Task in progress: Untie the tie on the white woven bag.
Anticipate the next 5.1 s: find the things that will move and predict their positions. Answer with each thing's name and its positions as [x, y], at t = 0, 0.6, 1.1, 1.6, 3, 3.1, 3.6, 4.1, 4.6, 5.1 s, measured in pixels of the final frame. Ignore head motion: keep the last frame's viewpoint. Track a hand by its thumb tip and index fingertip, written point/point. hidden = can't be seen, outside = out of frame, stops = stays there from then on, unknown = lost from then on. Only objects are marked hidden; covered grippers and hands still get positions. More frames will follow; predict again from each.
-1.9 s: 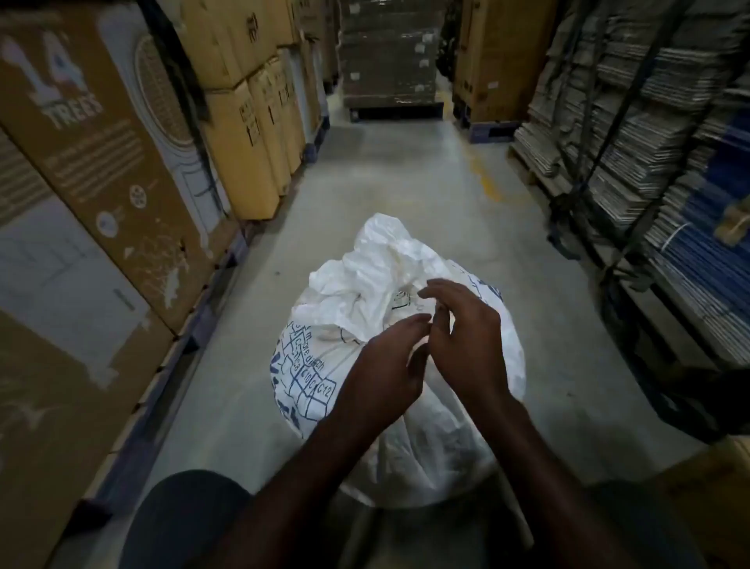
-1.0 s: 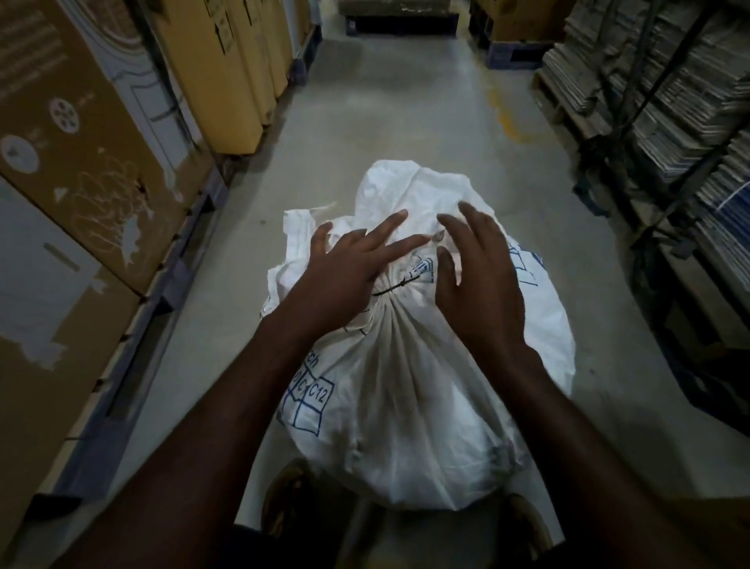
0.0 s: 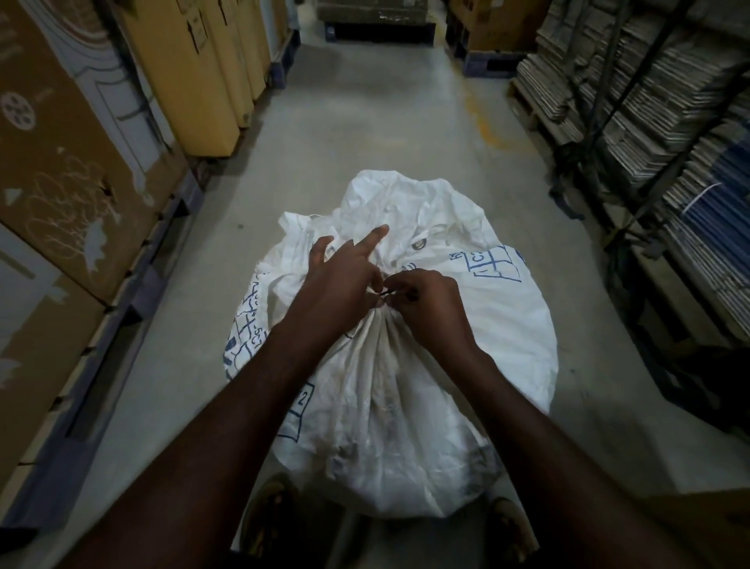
thin black twist tie: [386, 293] [381, 284] [373, 277] [384, 278] [386, 257] [391, 264] [439, 283] [548, 357] [552, 375] [579, 365]
left hand: [383, 301]/[381, 294] [383, 290]/[385, 279] [381, 280]/[368, 282] [374, 279]/[380, 286] [379, 270]/[379, 268] [386, 274]/[383, 271] [396, 285]/[401, 264] [507, 336]/[502, 306] [532, 360]/[531, 343] [530, 372]/[547, 373]
right hand: [395, 300]/[386, 285] [393, 288]/[382, 283] [383, 281]/[379, 275] [388, 281]/[386, 277] [405, 279]/[406, 275] [406, 279]/[406, 274] [459, 301]/[459, 291] [565, 363]/[569, 358] [552, 388]/[586, 363] [581, 383]/[580, 319]

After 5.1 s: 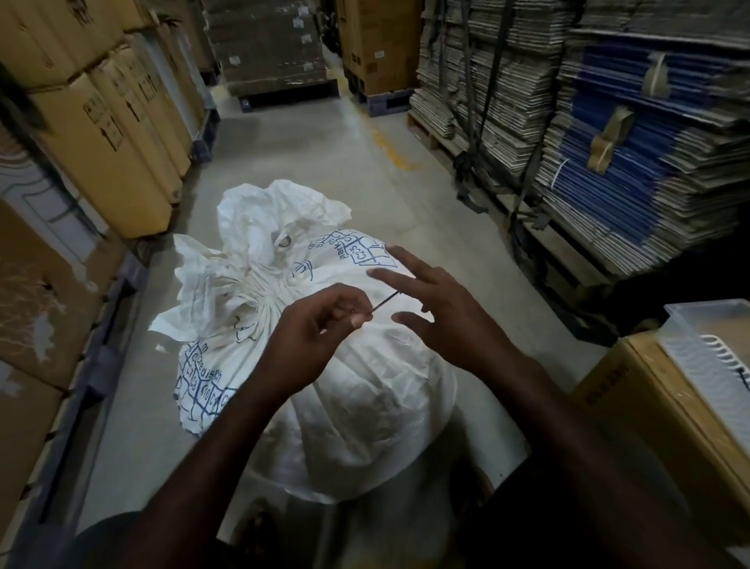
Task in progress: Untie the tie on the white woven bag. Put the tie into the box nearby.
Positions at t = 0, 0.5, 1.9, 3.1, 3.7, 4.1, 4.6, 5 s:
thin black twist tie: [382, 303] [505, 294] hidden hidden hidden hidden hidden hidden
left hand: [358, 317]/[365, 313] [458, 269]/[481, 266] [716, 340]/outside [207, 261]/[163, 234] [220, 352]/[252, 305] [278, 324]/[264, 302] [315, 362]/[278, 290] [281, 312]/[278, 341]
right hand: [397, 316]/[372, 273] [538, 318]/[530, 312] outside [246, 256]/[221, 242] [306, 254]/[285, 244] [388, 297]/[364, 297] [298, 321]/[271, 286] [297, 303]/[303, 317]

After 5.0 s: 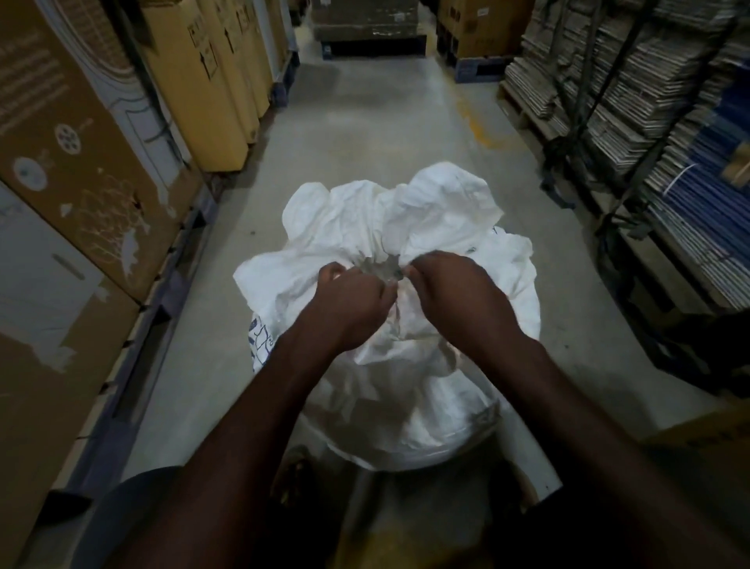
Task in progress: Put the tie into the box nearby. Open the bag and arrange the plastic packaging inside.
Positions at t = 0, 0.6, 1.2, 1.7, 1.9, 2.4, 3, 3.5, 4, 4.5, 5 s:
white woven bag: [393, 317] [397, 306] [404, 295] [397, 302] [393, 290] [395, 300] [384, 279] [388, 282] [392, 283] [395, 286] [390, 282]
left hand: [393, 278]/[380, 307] [392, 338]/[386, 262] [380, 267]/[390, 178] [360, 245]/[353, 162] [392, 271]/[377, 195] [370, 360]/[365, 268] [395, 433]/[382, 380] [387, 338]/[392, 318] [403, 334]/[409, 283] [422, 358]/[411, 293] [382, 307]/[379, 302]
right hand: [415, 272]/[415, 288] [420, 300]/[449, 216] [419, 307]/[422, 236] [445, 271]/[443, 219] [386, 214]/[373, 185] [437, 204]/[434, 181] [422, 426]/[397, 344] [411, 353]/[403, 296] [463, 306]/[440, 283] [430, 344]/[425, 287] [444, 307]/[439, 308]

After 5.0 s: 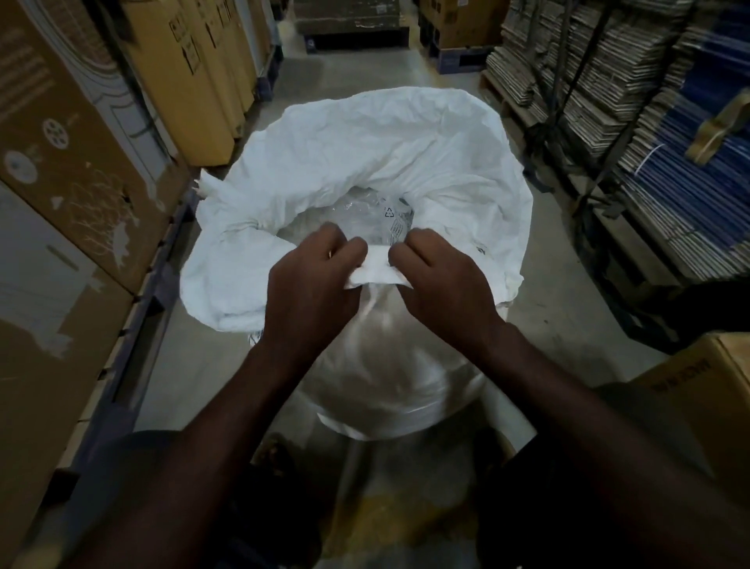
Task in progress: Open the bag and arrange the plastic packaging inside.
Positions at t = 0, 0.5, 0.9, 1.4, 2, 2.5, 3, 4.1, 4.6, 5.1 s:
white woven bag: [369, 258] [371, 257] [364, 254] [372, 252] [374, 259] [371, 257] [363, 259] [355, 258] [351, 253] [364, 246]
left hand: [354, 268]/[350, 262] [389, 309]/[369, 251] [350, 304]/[347, 281] [360, 296]/[356, 283] [387, 303]/[379, 279] [380, 306]/[367, 294] [317, 331]/[339, 306] [372, 323]/[369, 285] [349, 317]/[377, 298] [359, 225]/[380, 213]
right hand: [408, 266]/[403, 265] [396, 290]/[381, 248] [396, 320]/[385, 280] [418, 269]/[406, 276] [423, 284]/[410, 257] [409, 305]/[404, 292] [398, 340]/[382, 295] [387, 313]/[375, 275] [471, 291]/[406, 227] [515, 261]/[526, 251]

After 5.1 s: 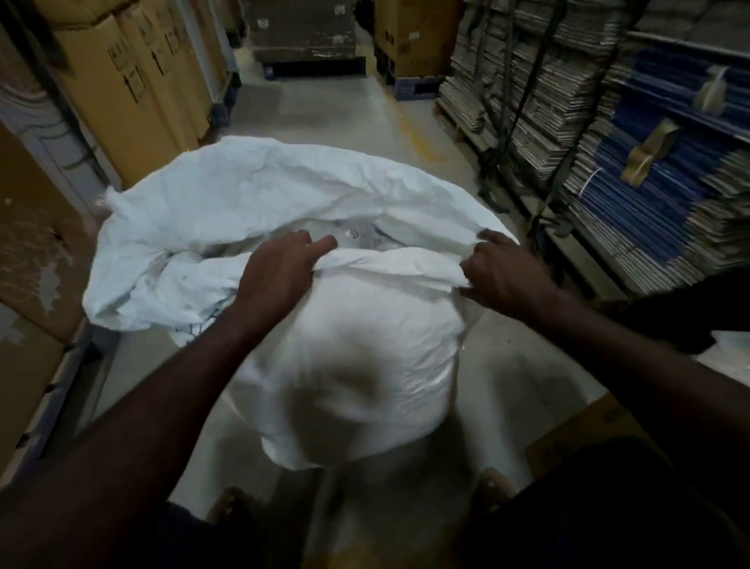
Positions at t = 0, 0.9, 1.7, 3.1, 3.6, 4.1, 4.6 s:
white woven bag: [314, 287] [344, 271] [324, 261] [322, 254] stops
left hand: [306, 268]/[329, 253] [288, 335]/[277, 288] [289, 269]/[289, 229] [284, 262]/[280, 247] [319, 286]/[297, 227] [277, 264]/[282, 239] [289, 279]/[281, 250]
right hand: [470, 295]/[481, 285] [373, 337]/[391, 316] [338, 279]/[317, 224] [332, 281]/[322, 232] [361, 260]/[334, 236] [313, 269]/[297, 238] [342, 266]/[319, 261]

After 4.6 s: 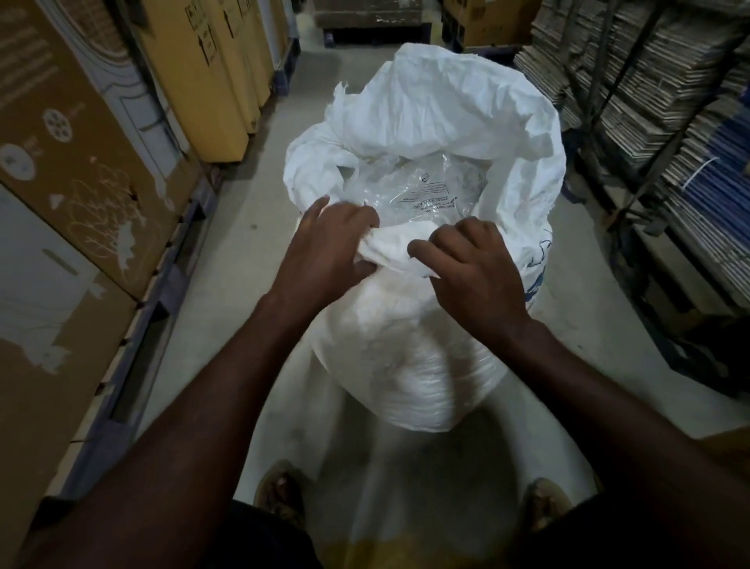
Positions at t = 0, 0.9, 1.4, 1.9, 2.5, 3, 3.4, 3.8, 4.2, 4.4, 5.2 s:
white woven bag: [422, 237] [425, 236] [425, 235] [417, 241] [428, 252] [430, 301] [441, 304] [444, 304] [445, 300] [452, 301] [456, 301]
left hand: [377, 261]/[372, 229] [360, 270]/[359, 237] [380, 316]/[388, 259] [383, 313]/[386, 283] [402, 298]/[412, 281] [325, 312]/[314, 307] [335, 306]/[375, 246] [438, 293]/[429, 242] [423, 295]/[432, 236] [422, 285]/[437, 247] [424, 301]/[440, 272]
right hand: [446, 253]/[421, 245] [421, 268]/[410, 229] [427, 272]/[401, 257] [430, 336]/[400, 246] [549, 261]/[537, 244] [502, 420]/[499, 392] [516, 319]/[496, 275] [500, 302]/[485, 271] [535, 282]/[508, 230] [555, 278]/[526, 242] [505, 303]/[498, 288]

